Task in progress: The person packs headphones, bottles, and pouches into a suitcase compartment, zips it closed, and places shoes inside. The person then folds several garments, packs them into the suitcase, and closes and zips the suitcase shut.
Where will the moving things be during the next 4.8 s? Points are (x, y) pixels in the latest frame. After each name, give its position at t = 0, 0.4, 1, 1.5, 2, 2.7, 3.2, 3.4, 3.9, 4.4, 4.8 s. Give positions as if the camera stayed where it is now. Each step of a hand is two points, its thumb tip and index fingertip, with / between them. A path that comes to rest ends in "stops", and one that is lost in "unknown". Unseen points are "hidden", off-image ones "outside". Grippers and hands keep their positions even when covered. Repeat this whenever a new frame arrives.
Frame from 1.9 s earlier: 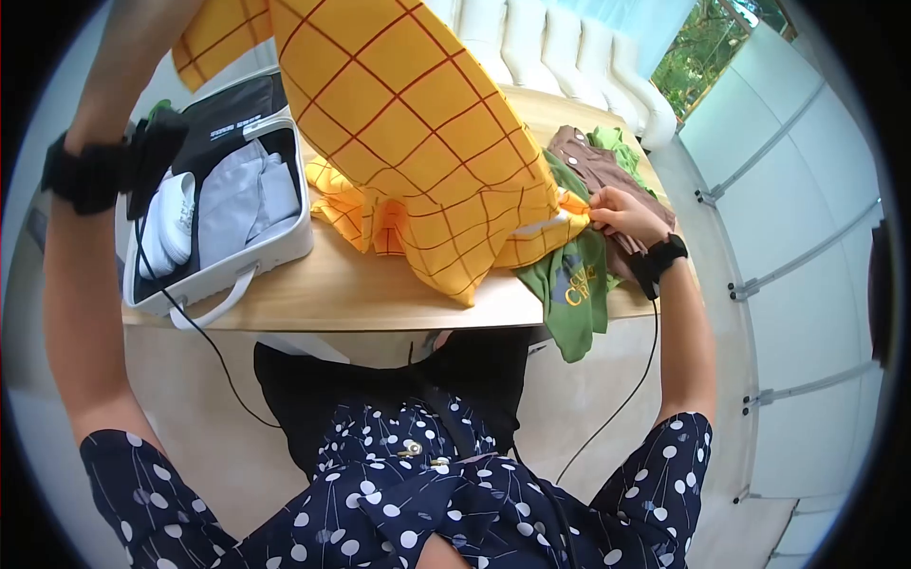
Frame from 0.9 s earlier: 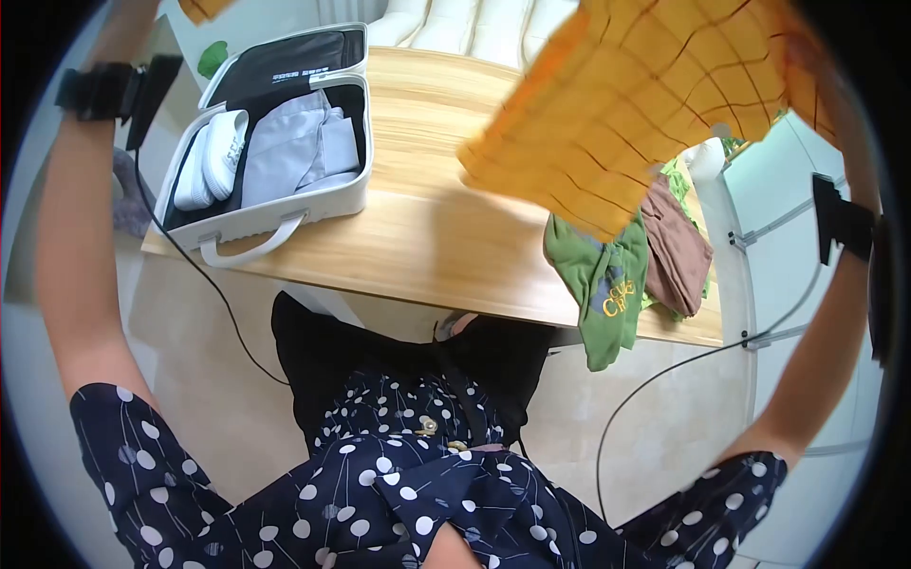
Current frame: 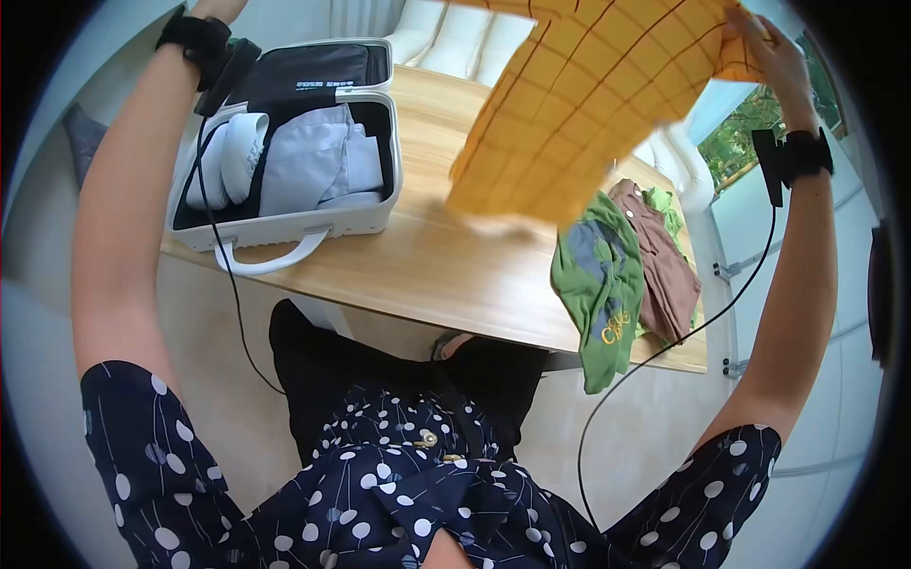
yellow checked shirt: (591, 92) (497, 135) (485, 177) (494, 204) (498, 216) (559, 226) (577, 222) (580, 178) (540, 213) (512, 232) (492, 215)
left hand: outside (256, 60)/(267, 54) (272, 61)/(283, 58) (477, 56)/(484, 44) (456, 211)/(452, 191) (501, 199)/(511, 173) (606, 94)/(595, 79) (577, 54)/(574, 44) (456, 187)/(477, 182) (459, 279)/(470, 265) (447, 229)/(438, 203)
right hand: (731, 23)/(740, 30) (644, 237)/(639, 219) (605, 281)/(606, 267) (561, 344)/(551, 330) (561, 337)/(573, 325) (667, 255)/(666, 248) unknown

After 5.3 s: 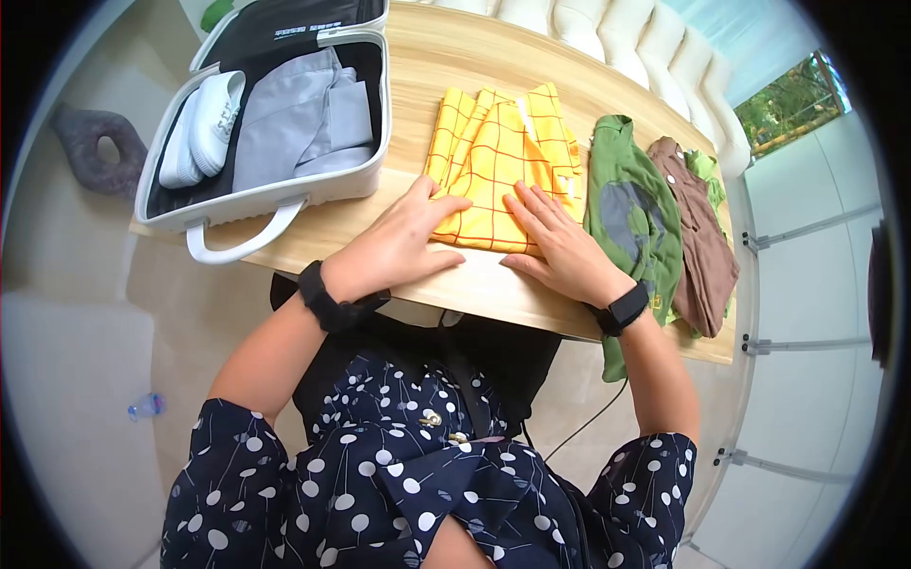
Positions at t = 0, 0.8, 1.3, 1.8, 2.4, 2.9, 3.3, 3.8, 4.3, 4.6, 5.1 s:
yellow checked shirt: (503, 168) (497, 183) (558, 159) (457, 99) (276, 100) (317, 114) (304, 131) (317, 134) (310, 131) (310, 130) (318, 129)
left hand: (447, 239)/(463, 203) (457, 231)/(462, 188) (527, 143)/(514, 95) (386, 117)/(414, 73) (212, 88)/(235, 75) (266, 108)/(278, 107) (264, 145)/(271, 76) (295, 171)/(297, 98) (300, 205)/(302, 107) (302, 207)/(304, 106) (298, 199)/(302, 105)
right hand: (505, 262)/(511, 196) (565, 232)/(556, 218) (695, 89)/(674, 99) (609, 0)/(602, 28) outside (332, 42)/(341, 43) (317, 94)/(318, 50) (337, 152)/(345, 79) (351, 165)/(337, 95) (366, 178)/(346, 113) (359, 149)/(360, 98)

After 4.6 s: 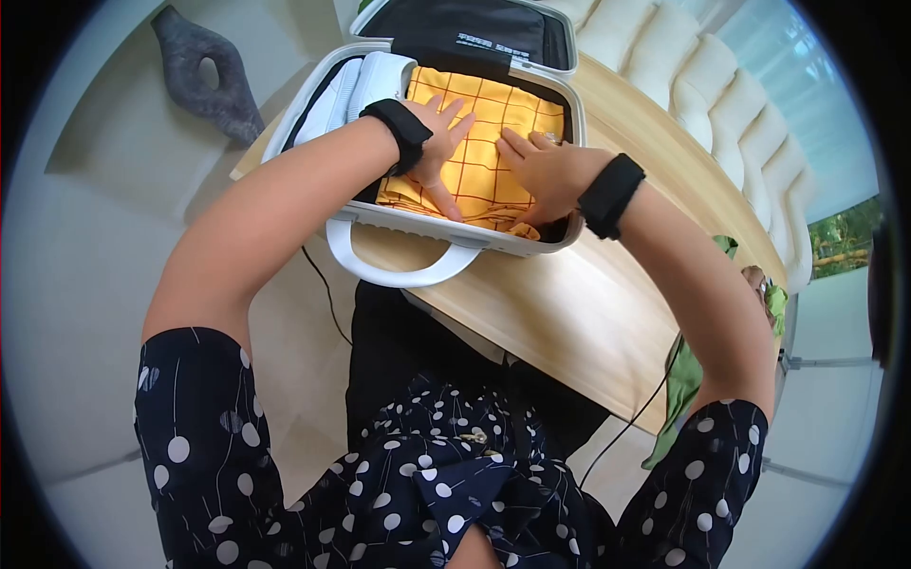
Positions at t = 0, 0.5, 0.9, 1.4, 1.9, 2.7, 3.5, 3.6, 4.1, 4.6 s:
yellow checked shirt: (477, 149) (475, 148) (459, 149) stops
green printed T-shirt: (680, 377) (680, 377) (708, 346) (705, 342) (697, 320) (686, 311) stops
left hand: (447, 228)/(468, 117) (442, 215)/(465, 115) (736, 231)/(739, 204) (681, 231)/(681, 239) (666, 213)/(673, 206) (590, 156)/(593, 151) (659, 234)/(667, 239) (658, 227)/(665, 236) (658, 216)/(666, 226) (668, 233)/(671, 242)
right hand: (520, 223)/(512, 145) (542, 202)/(548, 145) (706, 255)/(727, 246) (682, 268)/(692, 242) (679, 267)/(687, 266) (678, 273)/(690, 268) (675, 274)/(686, 258) (678, 267)/(691, 256) (669, 275)/(686, 267) (649, 291)/(673, 269)

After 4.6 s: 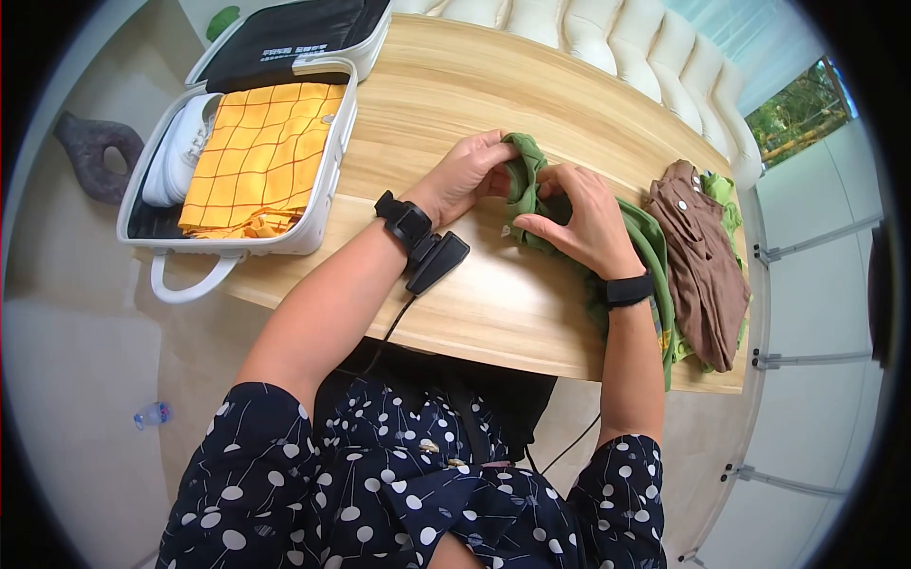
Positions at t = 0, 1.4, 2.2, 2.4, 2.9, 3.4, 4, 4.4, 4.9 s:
green printed T-shirt: (562, 228) (572, 214) (607, 240) (601, 185) (509, 90) (509, 176) (511, 195) stops
left hand: (518, 142)/(533, 152) (510, 137)/(510, 142) (578, 130)/(579, 80) (583, 86)/(577, 55) (465, 106)/(457, 59) (474, 226)/(475, 217) (462, 265)/(461, 247) (451, 258)/(429, 242) (480, 283)/(465, 263)
right hand: (518, 222)/(545, 183) (591, 168)/(591, 159) (656, 53)/(624, 52) unknown

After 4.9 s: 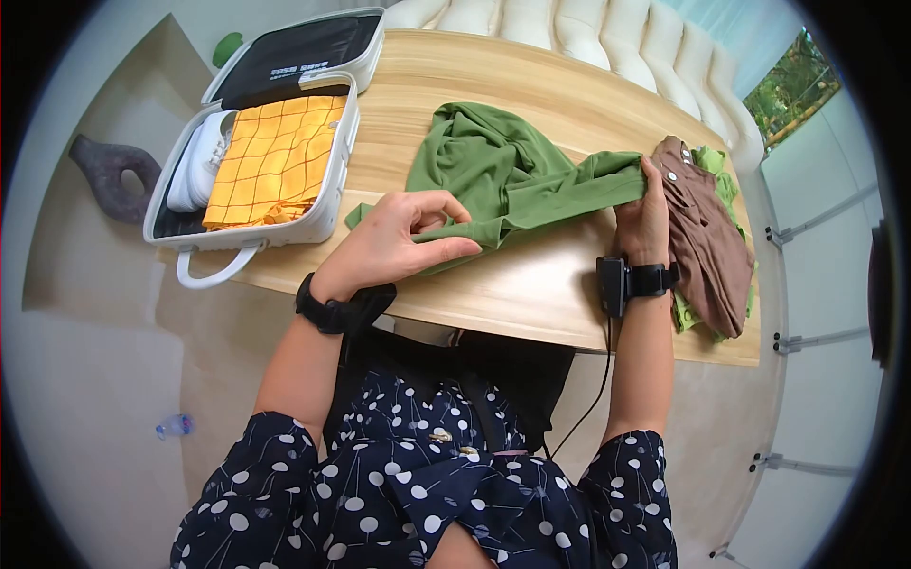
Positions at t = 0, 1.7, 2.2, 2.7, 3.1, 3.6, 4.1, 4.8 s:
green printed T-shirt: (495, 178) hidden outside (499, 143) (478, 145) (475, 146) (461, 142) (688, 222)

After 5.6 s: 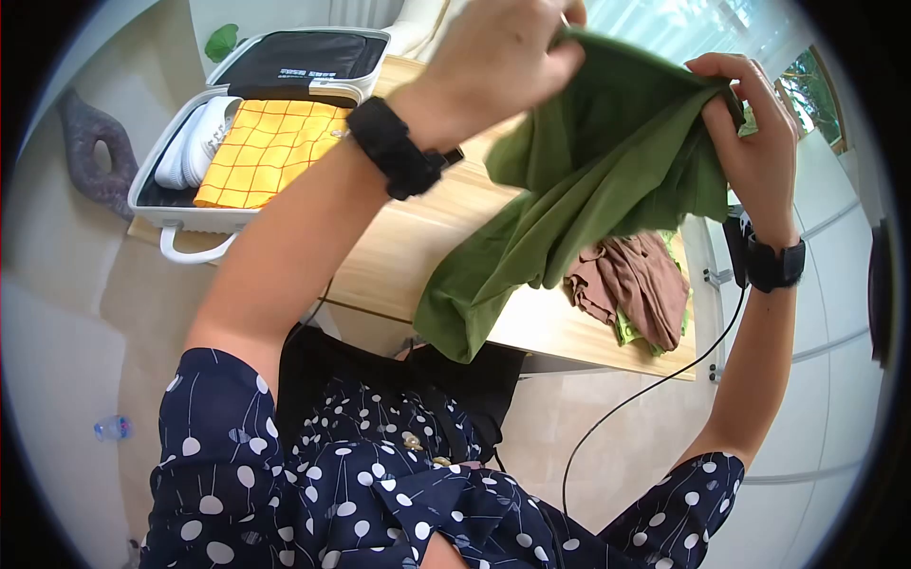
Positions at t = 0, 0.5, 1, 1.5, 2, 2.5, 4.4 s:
green printed T-shirt: (591, 178) (592, 183) (579, 209) (552, 156) (600, 164) (589, 169) hidden
left hand: (575, 55)/(575, 37) (571, 125)/(622, 106) (614, 184)/(601, 151) (561, 52)/(554, 64) (569, 224)/(565, 180) (512, 251)/(486, 246) unknown
right hand: (718, 92)/(700, 62) (698, 67)/(676, 33) (666, 61)/(639, 29) (713, 62)/(698, 35) (735, 42)/(713, 12) (737, 41)/(724, 6) unknown

